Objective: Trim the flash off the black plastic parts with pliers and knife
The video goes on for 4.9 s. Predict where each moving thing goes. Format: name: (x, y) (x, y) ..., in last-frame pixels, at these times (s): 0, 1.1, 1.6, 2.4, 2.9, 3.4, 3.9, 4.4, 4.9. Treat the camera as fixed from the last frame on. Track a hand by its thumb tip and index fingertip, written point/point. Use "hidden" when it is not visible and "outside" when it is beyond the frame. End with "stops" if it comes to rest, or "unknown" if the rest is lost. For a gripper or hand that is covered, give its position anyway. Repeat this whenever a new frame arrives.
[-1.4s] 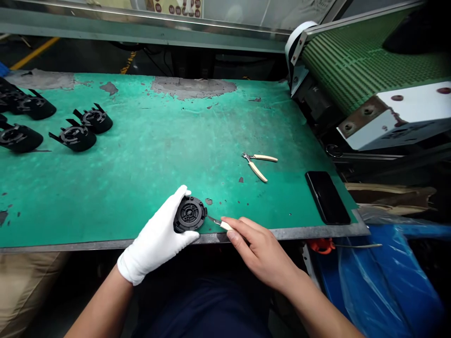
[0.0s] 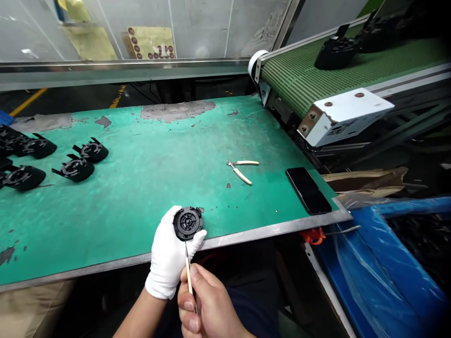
black round plastic part: (187, 223) (166, 219) (166, 218) (172, 252) (175, 252) (175, 254) (188, 272) (174, 259) (169, 258)
cream-handled utility knife: (189, 272) (230, 229) (192, 224) (202, 254) (193, 260) (191, 256) (210, 255) (195, 265) (187, 255)
left hand: (203, 232)/(178, 209) (150, 217)/(148, 203) (174, 223)/(155, 200) (158, 252)/(160, 229) (175, 253)/(172, 240) (174, 253)/(172, 243) (160, 300)/(155, 237) (176, 260)/(173, 238) (177, 262)/(171, 245)
right hand: (193, 263)/(183, 280) (232, 222)/(221, 220) (198, 226)/(191, 221) (181, 271)/(182, 243) (200, 256)/(200, 279) (196, 256)/(204, 274) (195, 258)/(184, 256) (200, 260)/(189, 277) (192, 255)/(193, 274)

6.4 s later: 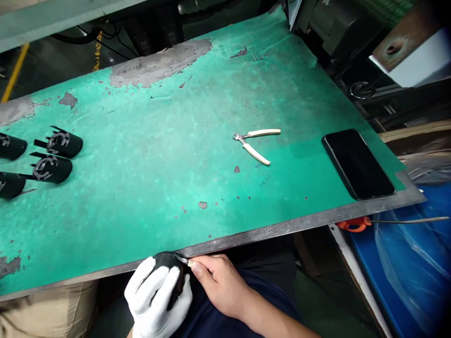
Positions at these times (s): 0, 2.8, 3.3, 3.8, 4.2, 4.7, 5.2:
black round plastic part: (168, 274) hidden (119, 144) (156, 105) stops
black round plastic part: outside outside outside (251, 43) (171, 181) (161, 212) (158, 246)
black round plastic part: outside outside outside (264, 25) (204, 221) stops
cream-handled utility knife: (188, 262) (366, 61) outside outside (144, 194) (231, 172) (229, 174)

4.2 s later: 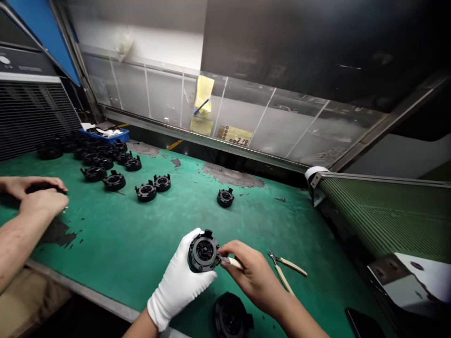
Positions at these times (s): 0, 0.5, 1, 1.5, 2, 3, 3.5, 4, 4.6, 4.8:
black round plastic part: (204, 252) (188, 272) (198, 301) (216, 317) (167, 234) (164, 229) (163, 227) (160, 219) (177, 236) (179, 225)
cream-handled utility knife: (233, 262) (261, 280) (260, 281) (261, 282) (262, 282) (261, 282) (260, 281) (262, 284) (264, 284) (264, 288)
left hand: (211, 268)/(197, 230) (200, 294)/(185, 244) outside/(197, 262) outside/(213, 277) (169, 245)/(157, 224) (177, 264)/(182, 261) (175, 243)/(173, 235) (149, 205)/(160, 201) (148, 220)/(183, 206) (191, 230)/(181, 213)
right hand: (227, 261)/(219, 254) (255, 282)/(255, 270) (255, 285)/(255, 277) (256, 287)/(255, 280) stops

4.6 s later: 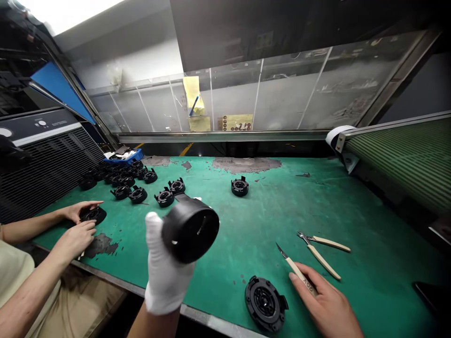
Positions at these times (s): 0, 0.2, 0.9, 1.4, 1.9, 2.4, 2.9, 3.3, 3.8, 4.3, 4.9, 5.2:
black round plastic part: (190, 230) (198, 222) (181, 206) stops
black round plastic part: (265, 303) (265, 303) (265, 305) (247, 287) (248, 287) (248, 287) (248, 288) (248, 288) (248, 289) (248, 288) (248, 300) (249, 301)
cream-handled utility knife: (296, 269) (298, 273) (281, 271) (281, 271) (281, 271) (281, 271) (281, 271) (281, 271) (281, 271) (281, 271) (283, 274) (293, 291)
cream-handled cutting pliers: (319, 249) (319, 249) (316, 249) (285, 311) (279, 308) (276, 304) (282, 306) (276, 305) (281, 296) (276, 303) (319, 268) (319, 268)
left hand: (155, 217)/(190, 202) (209, 224)/(197, 211) outside/(259, 269) (261, 304)/(240, 264) (261, 300)/(241, 264) (261, 302)/(241, 265) (260, 303)/(241, 266) (259, 301)/(241, 265) (261, 302)/(242, 265) (261, 302)/(242, 265) (263, 324)/(240, 271) (266, 331)/(239, 269)
right hand: (294, 275)/(293, 270) (292, 275)/(290, 268) (314, 254)/(314, 236) (287, 325)/(275, 293) (279, 321)/(270, 290) (280, 312)/(273, 293) (282, 312)/(272, 281) (277, 311)/(270, 279) (279, 303)/(274, 280) (279, 314)/(271, 291) (291, 286)/(286, 267) (299, 304)/(285, 283)

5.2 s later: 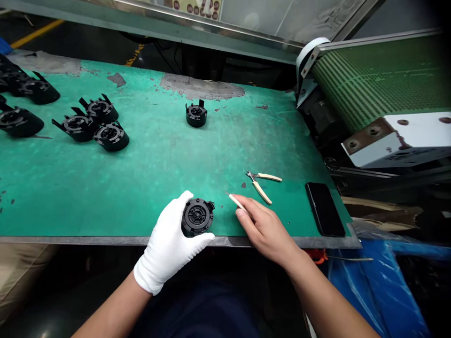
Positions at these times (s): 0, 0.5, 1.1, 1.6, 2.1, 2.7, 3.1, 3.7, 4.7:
black round plastic part: (197, 217) (196, 217) (199, 216) (187, 214) (164, 202) (163, 199) (182, 215) (188, 213) (186, 214)
cream-handled utility knife: (237, 202) (227, 201) (246, 186) (217, 210) (225, 196) (190, 202) (206, 215) (201, 210) (200, 210)
left hand: (210, 234)/(189, 194) (201, 228)/(193, 196) (191, 218)/(195, 189) (199, 227)/(183, 191) (157, 198)/(151, 172) (172, 210)/(158, 178) (178, 228)/(181, 193) (201, 225)/(177, 189) (201, 223)/(179, 190)
right hand: (239, 209)/(231, 197) (240, 204)/(233, 195) (252, 190)/(245, 183) (230, 210)/(221, 200) (233, 201)/(224, 194) (207, 201)/(204, 193) (219, 217)/(211, 209) (213, 215)/(207, 205) (213, 213)/(212, 208)

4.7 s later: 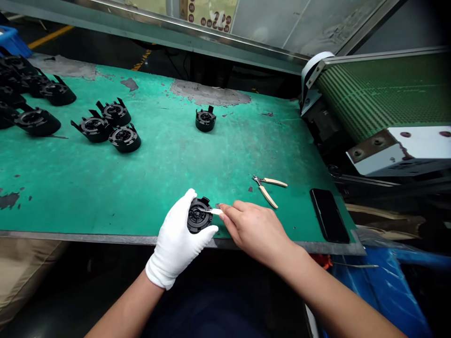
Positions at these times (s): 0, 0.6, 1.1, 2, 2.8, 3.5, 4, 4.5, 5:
black round plastic part: (199, 215) (199, 215) (199, 215) (199, 216) (201, 215) (201, 214) (201, 216) (205, 221) (210, 215)
cream-handled utility knife: (216, 211) (215, 220) (214, 222) (223, 216) (218, 208) (219, 211) (217, 221) (220, 209) (230, 216)
left hand: (213, 225)/(192, 191) (214, 226)/(192, 192) (215, 226)/(194, 192) (215, 228)/(197, 197) (213, 223)/(191, 192) (214, 223)/(193, 193) (214, 224)/(193, 193) (215, 237)/(191, 205) (220, 228)/(198, 193)
right hand: (225, 215)/(222, 210) (221, 225)/(220, 231) (220, 230)/(223, 238) (229, 221)/(236, 231) (228, 210)/(220, 205) (229, 214)/(222, 211) (230, 228)/(221, 218) (224, 214)/(217, 202) (242, 224)/(232, 214)

